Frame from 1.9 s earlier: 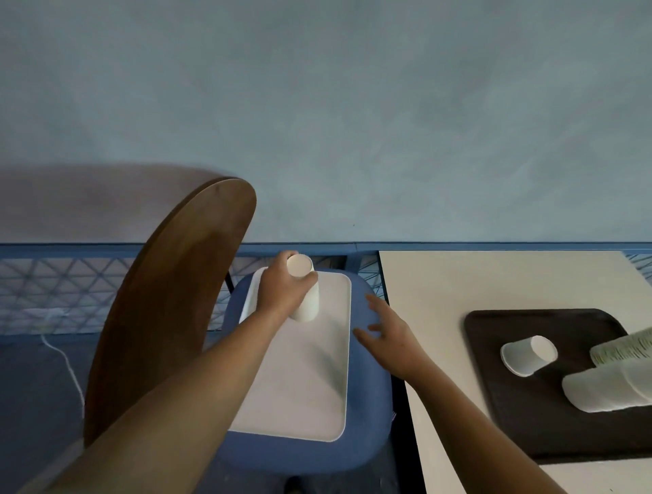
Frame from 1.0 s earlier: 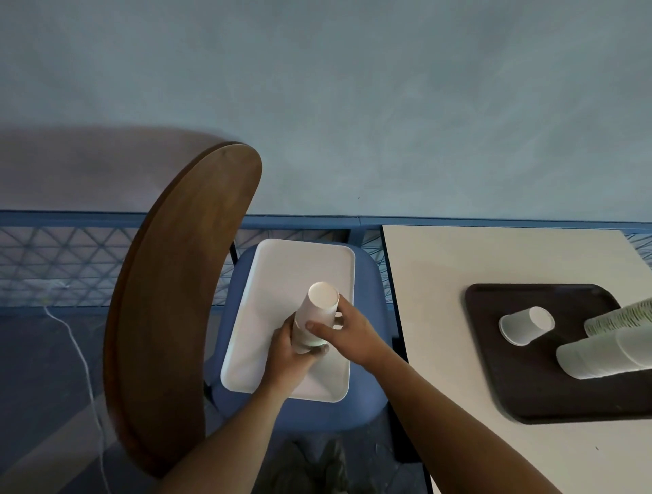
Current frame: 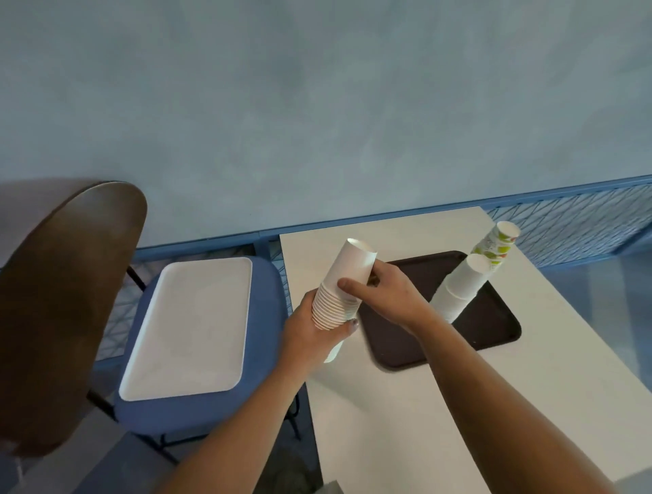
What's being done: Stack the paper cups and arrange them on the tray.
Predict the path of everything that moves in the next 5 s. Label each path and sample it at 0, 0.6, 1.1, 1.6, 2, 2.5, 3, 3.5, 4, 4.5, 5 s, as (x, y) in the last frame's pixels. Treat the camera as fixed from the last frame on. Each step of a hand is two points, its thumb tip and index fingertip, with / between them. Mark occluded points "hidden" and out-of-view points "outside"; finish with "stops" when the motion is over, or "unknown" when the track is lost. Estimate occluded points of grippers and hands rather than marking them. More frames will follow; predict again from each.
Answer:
stack of white paper cups: (339, 295) (392, 297) (375, 290) (361, 277) (362, 277) (389, 280) (381, 293) (370, 283) (380, 282) (385, 291) (372, 290)
left hand: (359, 322)/(333, 297) (413, 327)/(377, 296) (397, 309)/(367, 282) (379, 293)/(358, 275) (382, 290)/(361, 274) (408, 306)/(389, 281) (402, 313)/(378, 288) (389, 298)/(368, 276) (402, 298)/(376, 277) (405, 306)/(388, 284) (396, 305)/(371, 285)
right hand: (341, 279)/(352, 271) (401, 267)/(407, 267) (447, 225)/(437, 241) (395, 272)/(414, 276) (398, 285)/(417, 268) (386, 261)/(394, 262) (427, 228)/(423, 239) (388, 275)/(407, 266) (400, 261)/(400, 253) (389, 262)/(395, 264) (422, 242)/(434, 244)

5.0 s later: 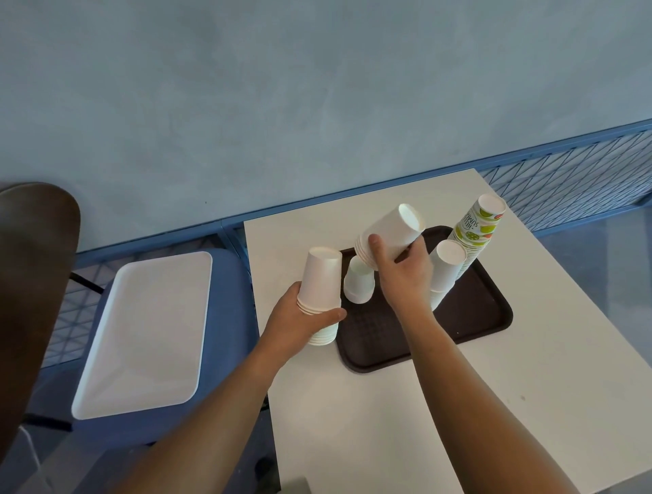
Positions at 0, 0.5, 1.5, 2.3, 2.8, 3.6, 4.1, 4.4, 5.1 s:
stack of white paper cups: (320, 294) (315, 283) (325, 300) (320, 276) (337, 276) (331, 250) (361, 249) (359, 268) (363, 268)
left hand: (346, 314)/(322, 286) (340, 301)/(319, 274) (348, 322)/(327, 290) (343, 299)/(323, 275) (363, 316)/(338, 267) (346, 267)/(326, 246) (380, 265)/(354, 232) (381, 292)/(354, 244) (359, 289)/(328, 232)
right hand: (374, 235)/(392, 234) (363, 278)/(387, 252) (344, 241)/(356, 246) (364, 257)/(384, 234) (330, 271)/(349, 263) (393, 274)/(416, 268) (406, 269)/(434, 256) (377, 246)/(408, 228) (361, 279)/(397, 249)

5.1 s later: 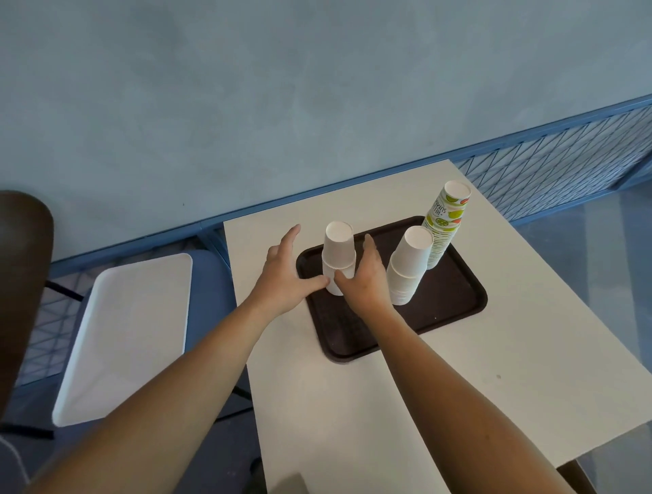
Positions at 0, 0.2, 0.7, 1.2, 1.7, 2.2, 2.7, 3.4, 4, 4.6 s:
stack of white paper cups: (339, 259) (339, 261) (339, 261) (339, 261) (346, 270) stops
tall stack of white paper cups: (407, 265) (407, 265) (407, 265) (407, 265) (416, 265) (402, 253) (397, 250) (400, 250) (400, 250) (410, 250)
left hand: (330, 277)/(298, 224) (330, 272)/(301, 221) (345, 252)/(335, 200) (361, 248)/(354, 207) (354, 248)/(353, 222) (354, 252)/(356, 226) (355, 250)/(357, 225) (368, 257)/(354, 220) (420, 232)/(415, 191) (407, 234)/(413, 208)
right hand: (333, 269)/(368, 237) (351, 276)/(365, 250) (410, 241)/(408, 216) (416, 257)/(419, 207) (420, 260)/(410, 216) (406, 245)/(398, 209) (401, 242)/(394, 204) (417, 235)/(406, 188) (459, 197)/(457, 161) (449, 217)/(445, 180)

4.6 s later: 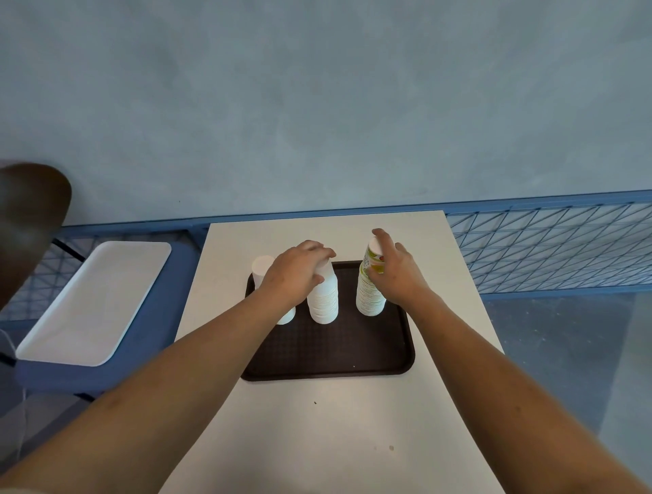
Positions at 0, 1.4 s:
stack of green patterned paper cups: (372, 278) (372, 306)
left hand: (318, 275)/(332, 252) (288, 255)/(269, 216)
right hand: (370, 269)/(375, 232) (350, 246)/(370, 208)

